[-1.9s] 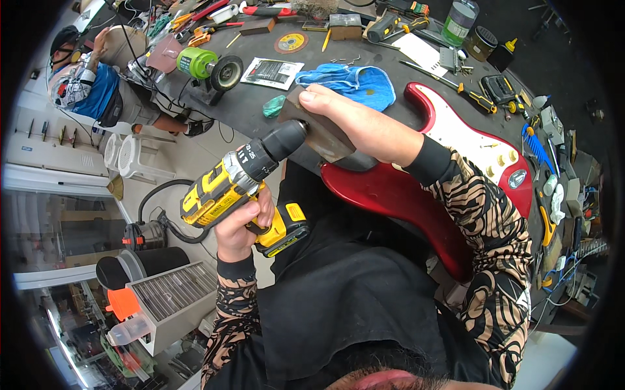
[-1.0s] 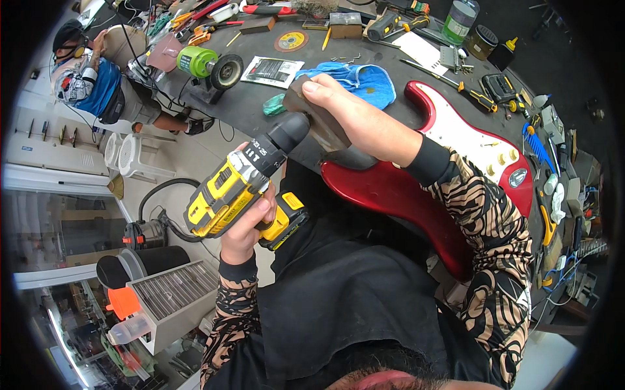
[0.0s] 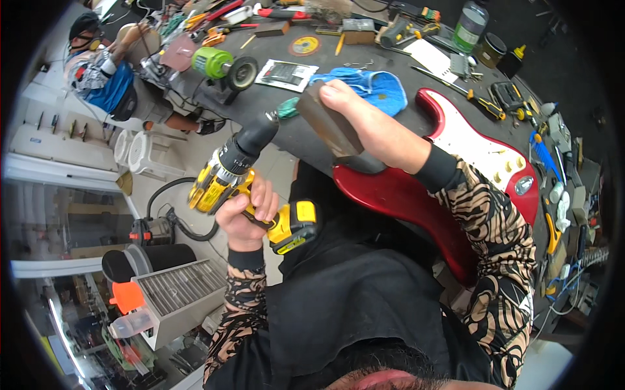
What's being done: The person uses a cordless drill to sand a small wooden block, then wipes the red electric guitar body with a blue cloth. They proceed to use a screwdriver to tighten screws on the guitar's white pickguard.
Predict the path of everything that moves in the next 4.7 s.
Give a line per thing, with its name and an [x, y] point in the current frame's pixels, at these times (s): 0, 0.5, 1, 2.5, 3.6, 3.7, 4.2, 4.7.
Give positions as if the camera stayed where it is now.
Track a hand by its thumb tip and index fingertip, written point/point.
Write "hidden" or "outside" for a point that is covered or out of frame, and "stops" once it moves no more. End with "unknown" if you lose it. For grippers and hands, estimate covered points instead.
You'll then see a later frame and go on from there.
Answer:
yellow and black cordless drill: [231, 173] [241, 183] [248, 186] [200, 187] [206, 198] stops
brown sanding block: [329, 121] [328, 124] [327, 125] [347, 57] stops
left hand: [241, 200]/[255, 185] [260, 202]/[268, 181] [270, 202]/[266, 160] [203, 208]/[217, 185] [210, 213]/[213, 194] [209, 213]/[212, 193] [209, 212]/[213, 191] [215, 209]/[216, 187]
right hand: [326, 88]/[311, 102] [328, 89]/[312, 106] [326, 92]/[311, 106] [219, 65]/[206, 60] [218, 78]/[202, 73] [227, 89]/[219, 87] [227, 93]/[224, 89] [230, 95]/[228, 93]

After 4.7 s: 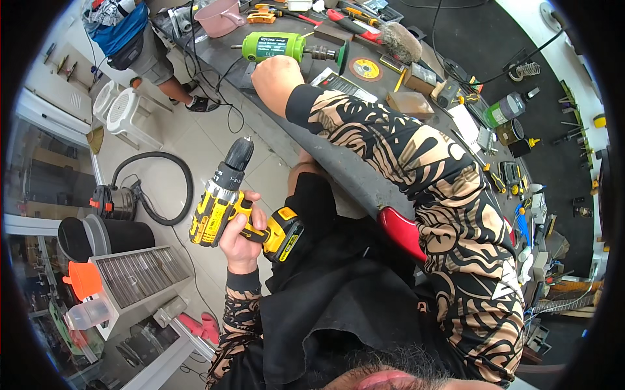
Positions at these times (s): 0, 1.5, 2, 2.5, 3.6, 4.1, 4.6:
yellow and black cordless drill: [225, 201] [247, 194] [248, 194] [249, 194] hidden [251, 194] hidden
left hand: [241, 218]/[244, 191] [266, 208]/[267, 183] stops
right hand: [274, 87]/[272, 83] [344, 91]/[354, 88] [339, 90]/[350, 87] [340, 88]/[351, 86] [337, 87]/[344, 87] [338, 88]/[344, 93] [342, 85]/[350, 93]

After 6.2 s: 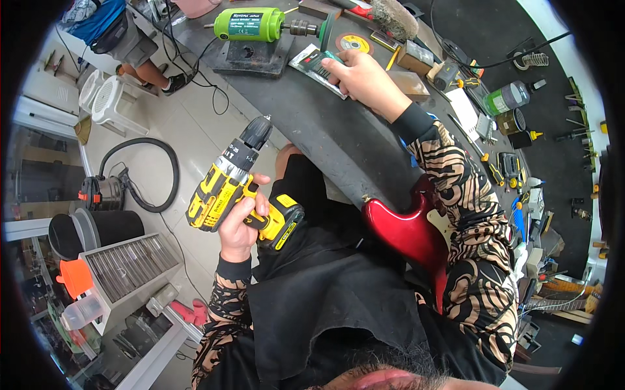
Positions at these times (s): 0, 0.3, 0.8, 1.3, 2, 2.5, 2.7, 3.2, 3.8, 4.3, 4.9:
yellow and black cordless drill: hidden [229, 185] [302, 155] [329, 126] [331, 124] stops
green polishing compound bar: [333, 59] [331, 60] [360, 65] [366, 64] stops
right hand: [323, 63]/[333, 76] [323, 64]/[333, 73] [359, 73]/[357, 64] [330, 112]/[326, 114] [331, 109]/[331, 116] [332, 106]/[326, 113] [332, 106]/[327, 112] [332, 105]/[329, 112] [332, 103]/[330, 113] [334, 105]/[326, 108] [335, 104]/[330, 112]

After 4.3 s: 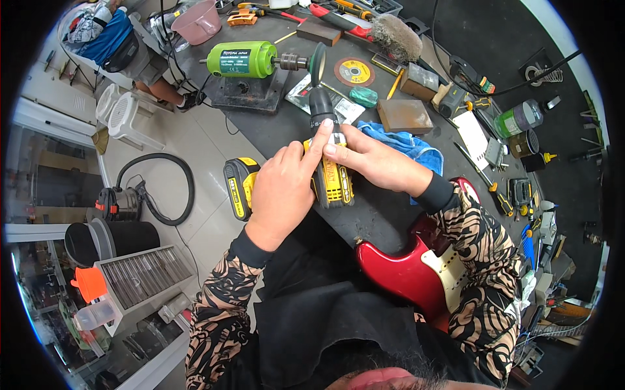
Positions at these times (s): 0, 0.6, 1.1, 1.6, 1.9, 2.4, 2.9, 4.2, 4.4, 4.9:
yellow and black cordless drill: [328, 163] [329, 163] [329, 164] [328, 164] [328, 165] [328, 165] [328, 163] [354, 160] [354, 156] [354, 154]
right hand: [325, 148]/[323, 145] [327, 146]/[327, 149] [325, 147]/[327, 149] [325, 149]/[325, 149] [324, 150]/[326, 149] [324, 149]/[324, 148] [324, 151]/[320, 145] [349, 145]/[348, 130] [351, 137]/[348, 122] [352, 135]/[348, 121]

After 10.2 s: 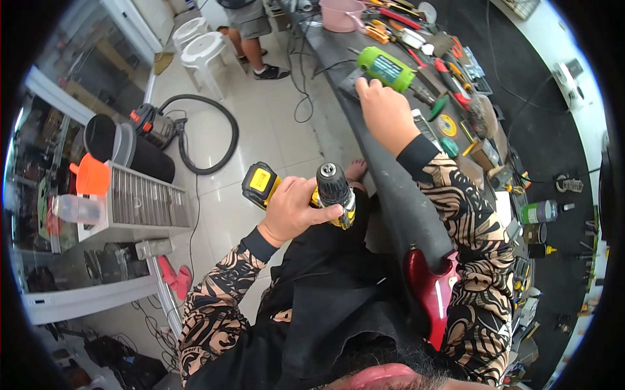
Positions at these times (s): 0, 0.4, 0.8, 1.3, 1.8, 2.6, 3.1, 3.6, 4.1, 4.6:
yellow and black cordless drill: [322, 197] [303, 205] [326, 199] [386, 184] [427, 186] stops
left hand: [331, 208]/[346, 202] [322, 218]/[321, 202] [326, 201]/[345, 203] [363, 202]/[396, 151] [400, 191]/[444, 155] [402, 188]/[441, 150] stops
right hand: [370, 100]/[369, 92] [370, 92]/[370, 90] [367, 96]/[368, 92] [429, 167]/[408, 174] [438, 173]/[426, 181] stops

